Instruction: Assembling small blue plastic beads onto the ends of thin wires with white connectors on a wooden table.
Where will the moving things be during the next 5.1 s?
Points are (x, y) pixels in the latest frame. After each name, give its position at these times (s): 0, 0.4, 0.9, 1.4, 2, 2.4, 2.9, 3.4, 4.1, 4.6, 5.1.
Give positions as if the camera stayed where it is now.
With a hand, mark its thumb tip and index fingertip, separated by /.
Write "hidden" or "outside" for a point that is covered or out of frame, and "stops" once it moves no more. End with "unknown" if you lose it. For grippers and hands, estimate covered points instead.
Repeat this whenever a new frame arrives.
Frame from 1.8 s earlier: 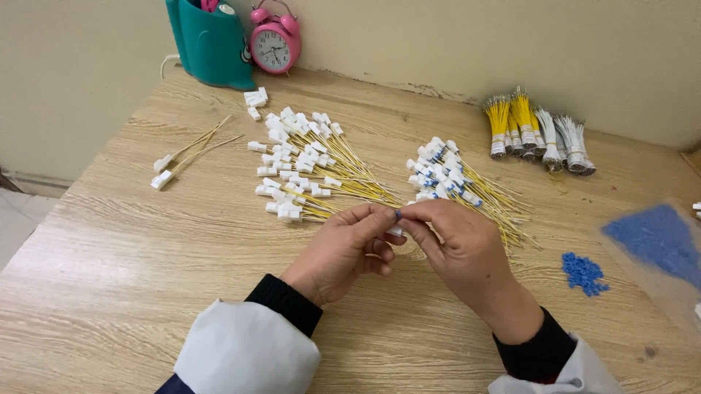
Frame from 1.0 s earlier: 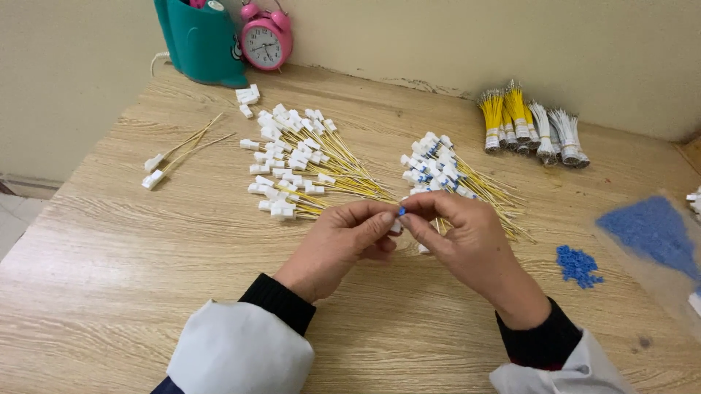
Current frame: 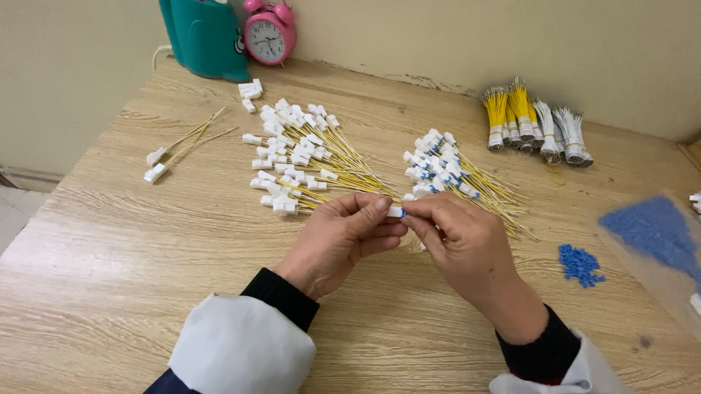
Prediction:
white connector with yellow and white wires: (395, 211) (397, 213) (447, 181) hidden hidden hidden hidden hidden hidden hidden hidden
small blue plastic bead: (403, 212) (402, 215) (459, 181) hidden hidden hidden hidden hidden hidden hidden hidden
white connector with yellow and white wires: hidden hidden hidden hidden (358, 189) (376, 224) (367, 220) (366, 221) (363, 223) hidden hidden
small blue plastic bead: hidden hidden hidden hidden hidden hidden hidden hidden (402, 218) (394, 206) (392, 206)
left hand: (387, 199)/(390, 205) (393, 204)/(391, 210) (265, 134)/(268, 126) (266, 134)/(270, 125) (376, 185)/(381, 177) (375, 205)/(388, 212) (366, 201)/(378, 207) (387, 216)/(392, 220) (401, 218)/(400, 207) (394, 211)/(394, 206) (389, 207)/(389, 206)
right hand: (407, 212)/(399, 209) (402, 214)/(399, 215) (450, 187)/(453, 171) (326, 210)/(332, 204) (398, 223)/(399, 217) (610, 235)/(604, 232) (600, 280)/(596, 275) (549, 243)/(550, 239) (406, 217)/(404, 199) (404, 215)/(404, 202) (401, 210)/(397, 204)

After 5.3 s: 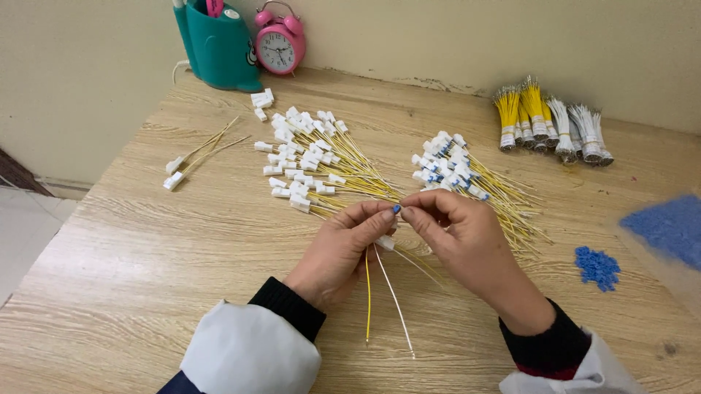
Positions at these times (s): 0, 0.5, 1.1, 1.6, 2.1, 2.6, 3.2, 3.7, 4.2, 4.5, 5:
white connector with yellow and white wires: hidden hidden hidden (384, 214) (390, 216) (387, 216) (388, 212) (393, 215) (396, 218) (431, 193) hidden
small blue plastic bead: (396, 208) (397, 212) (401, 214) (404, 216) (398, 215) (397, 216) (400, 212) (402, 216) (402, 219) (441, 194) hidden
white connector with yellow and white wires: (386, 242) (387, 242) hidden hidden (387, 236) (385, 244) (397, 252) stops
left hand: (394, 210)/(395, 206) (394, 215)/(396, 208) (396, 214)/(401, 200) (399, 218)/(393, 201) (386, 204)/(392, 197) (381, 196)/(388, 199) (375, 197)/(390, 200) (383, 203)/(391, 203) (389, 208)/(395, 209) (378, 207)/(387, 197) (371, 215)/(376, 197)
right hand: (407, 209)/(401, 206) (403, 214)/(401, 209) (409, 207)/(402, 208) (403, 220)/(403, 211) (400, 223)/(401, 211) (397, 226)/(398, 214) (401, 220)/(401, 208) (402, 220)/(402, 211) (399, 221)/(401, 215) (442, 195)/(438, 188) (583, 199)/(581, 188)

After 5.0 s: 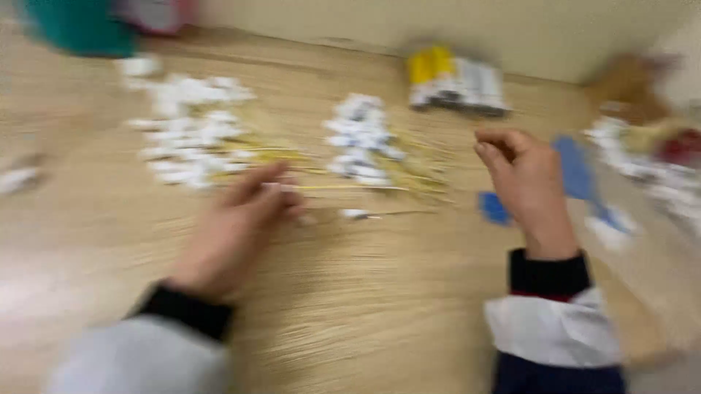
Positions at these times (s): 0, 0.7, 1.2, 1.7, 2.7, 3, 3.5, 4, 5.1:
white connector with yellow and white wires: (279, 189) (291, 197) (296, 200) (305, 203) (311, 206) (312, 206) (312, 206) (314, 207) (318, 202)
small blue plastic bead: hidden hidden (511, 214) (436, 203) (394, 212) (393, 212) (389, 209) (389, 219) (324, 206)
left hand: (280, 189)/(285, 169) (281, 187)/(285, 182) (285, 190)/(293, 183) (296, 193)/(300, 186) (305, 191)/(312, 188) (306, 192)/(313, 189) (307, 192)/(313, 189) stops
right hand: (480, 147)/(479, 137) (517, 218)/(513, 214) (513, 214)/(512, 219) (445, 205)/(428, 191) (400, 211)/(385, 202) (398, 212)/(384, 204) (397, 208)/(383, 200) (394, 219)/(385, 209) (323, 212)/(318, 199)

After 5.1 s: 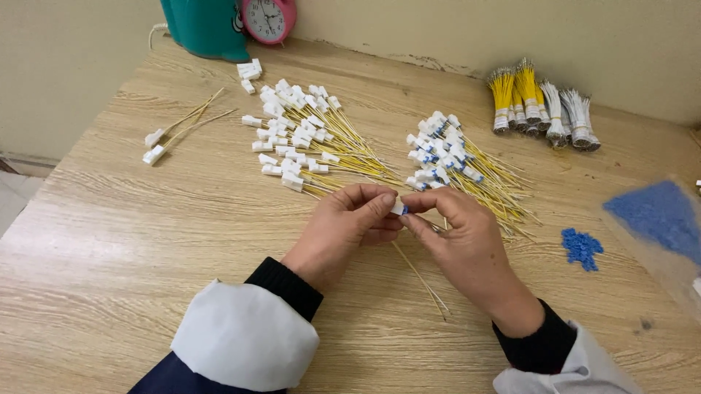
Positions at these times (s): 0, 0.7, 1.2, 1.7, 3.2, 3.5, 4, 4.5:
white connector with yellow and white wires: (396, 246) (396, 246) (396, 246) (396, 246) (385, 235) (402, 232) (394, 225) (397, 226)
left hand: (394, 194)/(396, 196) (391, 191)/(396, 193) (394, 197)/(396, 198) (396, 200)/(396, 202) (388, 211)/(389, 194) (388, 228)/(397, 223) (387, 215)/(390, 220) (390, 218)/(394, 221)
right hand: (403, 216)/(401, 203) (405, 213)/(406, 201) (401, 216)/(405, 197) (405, 218)/(405, 211) (412, 253)/(422, 259) (433, 257)/(437, 262) (618, 275)/(612, 272) (599, 266)/(595, 265)

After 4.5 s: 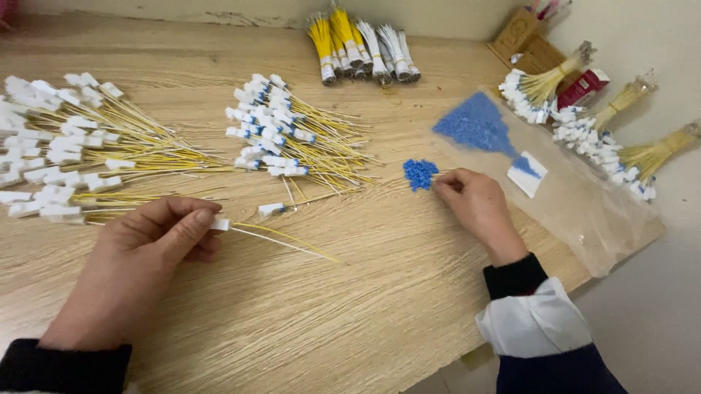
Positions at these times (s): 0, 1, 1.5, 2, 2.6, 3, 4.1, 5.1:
white connector with yellow and white wires: (220, 223) (228, 212) (222, 210) (222, 211) (229, 217) (231, 204) hidden hidden
white connector with yellow and white wires: hidden hidden hidden hidden hidden hidden (104, 192) (176, 194)
left hand: (211, 216)/(219, 218) (216, 205)/(222, 198) (213, 200)/(221, 201) (212, 202)/(221, 202) (226, 207)/(229, 207) (227, 199)/(230, 194) (34, 151)/(38, 136) (162, 202)/(169, 188)
right hand: (437, 186)/(436, 185) (238, 215)/(228, 197) (238, 214)/(214, 182) (234, 215)/(207, 190) (238, 219)/(205, 188) (238, 206)/(213, 166) (204, 211)/(217, 206) (439, 168)/(438, 166)

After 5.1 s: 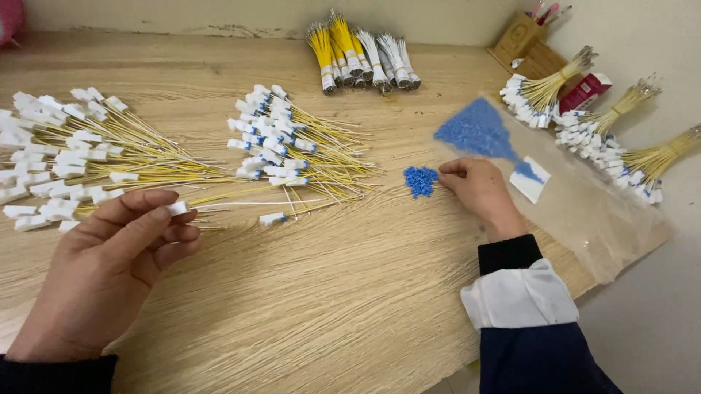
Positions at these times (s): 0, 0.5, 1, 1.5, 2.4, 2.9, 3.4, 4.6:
white connector with yellow and white wires: (177, 208) (182, 208) (193, 208) (206, 215) (207, 216) (209, 219) stops
small blue plastic bead: hidden hidden hidden (245, 221) (213, 217) (211, 221) (215, 225) (218, 220)
left hand: (163, 216)/(171, 202) (167, 216)/(177, 203) (184, 215)/(188, 200) (201, 221)/(211, 202) (200, 218)/(206, 204) (201, 220)/(208, 211) (211, 227)/(215, 214) (206, 220)/(215, 213)
right hand: (440, 176)/(439, 174) (437, 175)/(438, 177) (452, 168)/(453, 170) (242, 232)/(238, 217) (206, 229)/(207, 210) (202, 230)/(210, 215) (204, 233)/(215, 220) (226, 226)/(214, 215)

